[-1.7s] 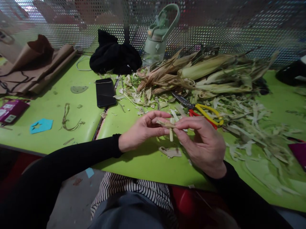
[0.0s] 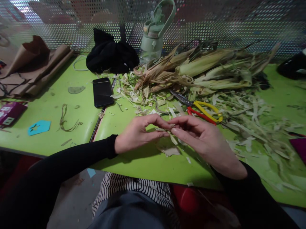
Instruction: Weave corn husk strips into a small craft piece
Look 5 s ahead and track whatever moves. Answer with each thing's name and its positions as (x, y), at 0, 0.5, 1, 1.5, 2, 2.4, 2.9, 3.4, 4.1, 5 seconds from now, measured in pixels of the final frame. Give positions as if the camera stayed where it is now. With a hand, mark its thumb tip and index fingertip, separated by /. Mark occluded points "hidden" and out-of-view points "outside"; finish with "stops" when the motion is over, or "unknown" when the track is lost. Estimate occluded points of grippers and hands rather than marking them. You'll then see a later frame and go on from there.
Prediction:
woven corn husk craft piece: (170, 132) (166, 132) (168, 134) (163, 128) (161, 128) (162, 128) (159, 131) (161, 131) (161, 131) (164, 138)
left hand: (171, 136)/(168, 129) (169, 129)/(162, 126) (163, 133)/(162, 135) (167, 133)/(165, 124) (170, 138)/(163, 126) (171, 133)/(164, 127) (167, 133)/(164, 132) (167, 137)/(164, 131) (169, 140)/(163, 132) (173, 145)/(164, 138)
right hand: (171, 128)/(168, 123) (172, 132)/(169, 127) (169, 131)/(168, 132) (165, 127)/(168, 127) (165, 128)/(168, 130) (166, 128)/(168, 130) (169, 135)/(162, 135) (170, 133)/(170, 136) (168, 133)/(169, 134) (170, 139)/(168, 136)

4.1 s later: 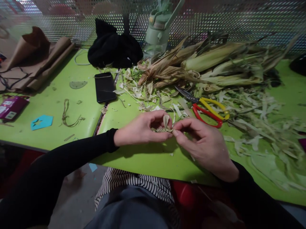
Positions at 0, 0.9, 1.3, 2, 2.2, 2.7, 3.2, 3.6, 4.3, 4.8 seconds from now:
woven corn husk craft piece: (166, 128) (169, 135) (169, 138) (167, 133) (164, 133) (167, 139) (166, 133) (167, 134) (163, 138) (163, 138)
left hand: (174, 137)/(168, 129) (179, 142)/(169, 135) (183, 145)/(170, 138) (181, 137)/(167, 134) (180, 141)/(168, 135) (176, 145)/(169, 142) (181, 137)/(168, 133) (183, 142)/(171, 132) (175, 129)/(166, 133) (171, 128)/(165, 133)
right hand: (173, 130)/(174, 132) (176, 136)/(174, 134) (175, 138)/(175, 145) (176, 135)/(172, 136) (170, 138)/(174, 139) (174, 137)/(178, 149) (173, 133)/(173, 140) (172, 129)/(178, 143) (167, 133)/(170, 142) (166, 136)/(167, 143)

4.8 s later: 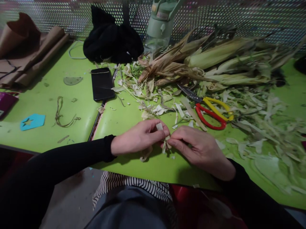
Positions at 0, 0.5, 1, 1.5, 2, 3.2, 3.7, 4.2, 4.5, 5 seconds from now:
woven corn husk craft piece: (164, 141) (166, 135) (165, 135) (163, 130) (165, 139) (157, 119) (162, 123) (163, 123) (164, 128) (165, 126)
left hand: (175, 130)/(167, 136) (176, 145)/(171, 135) (176, 145)/(169, 133) (177, 135)/(169, 130) (174, 147)/(167, 146) (165, 119)/(163, 123) (171, 124)/(167, 127) (166, 125)/(166, 125) (170, 136)/(167, 134) (167, 131)/(165, 131)
right hand: (168, 139)/(169, 146) (173, 136)/(175, 144) (171, 134)/(174, 142) (173, 133)/(174, 139) (172, 147)/(169, 148) (193, 114)/(190, 117) (180, 124)/(177, 122) (177, 129)/(177, 132) (174, 128)/(174, 130) (184, 122)/(182, 126)

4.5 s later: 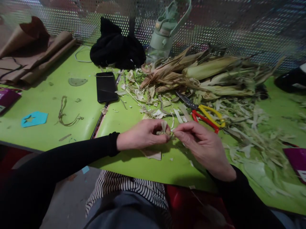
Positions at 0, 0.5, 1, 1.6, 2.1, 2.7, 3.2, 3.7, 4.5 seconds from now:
woven corn husk craft piece: (164, 131) (165, 129) (164, 127) (164, 123) (166, 123) (168, 129) (169, 130) (171, 134) (167, 127)
left hand: (169, 138)/(166, 137) (167, 134)/(165, 134) (164, 130)/(162, 130) (170, 124)/(165, 123) (173, 125)/(169, 121) (177, 134)/(171, 130) (175, 136)/(176, 130) (176, 141)/(172, 134) (170, 130)/(166, 126)
right hand: (173, 130)/(173, 133) (182, 125)/(180, 130) (174, 132)/(177, 137) (170, 131)/(171, 134) (172, 131)/(174, 129) (178, 129)/(175, 125) (176, 135)/(171, 133) (175, 133)/(173, 133) (172, 131)/(173, 124)

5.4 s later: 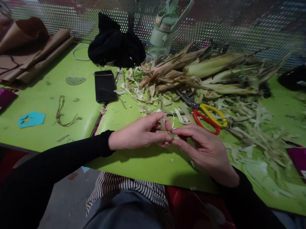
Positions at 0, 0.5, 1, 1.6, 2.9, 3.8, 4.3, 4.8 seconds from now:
woven corn husk craft piece: (167, 131) (170, 133) (169, 131) (169, 131) (170, 125) (163, 122) (172, 137) (169, 133)
left hand: (179, 140)/(170, 130) (181, 142)/(176, 131) (178, 141)/(176, 134) (178, 139)/(173, 131) (179, 130)/(177, 124) (173, 124)/(170, 124) (181, 149)/(185, 129) (185, 133)/(177, 134)
right hand: (172, 139)/(169, 134) (178, 136)/(178, 138) (178, 134)/(177, 137) (176, 136)/(175, 137) (176, 134)/(174, 133) (165, 144)/(162, 148) (178, 129)/(178, 132) (197, 140)/(195, 147)

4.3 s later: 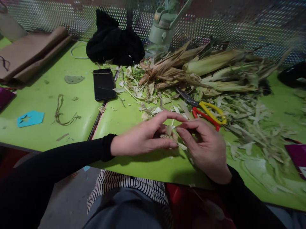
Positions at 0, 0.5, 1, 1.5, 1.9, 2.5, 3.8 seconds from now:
woven corn husk craft piece: (171, 134) (168, 130) (164, 125) (168, 136) (164, 130) (161, 133) (161, 131)
left hand: (181, 146)/(184, 127) (184, 130)/(177, 131) (170, 122)/(168, 125) (179, 146)/(181, 129) (174, 126)/(171, 126) (165, 136)/(165, 136) (165, 109)/(169, 120)
right hand: (177, 127)/(177, 130) (196, 137)/(194, 144) (170, 137)/(170, 143) (176, 125)/(177, 128) (189, 135)/(185, 141) (165, 136)/(166, 139) (172, 127)/(172, 129)

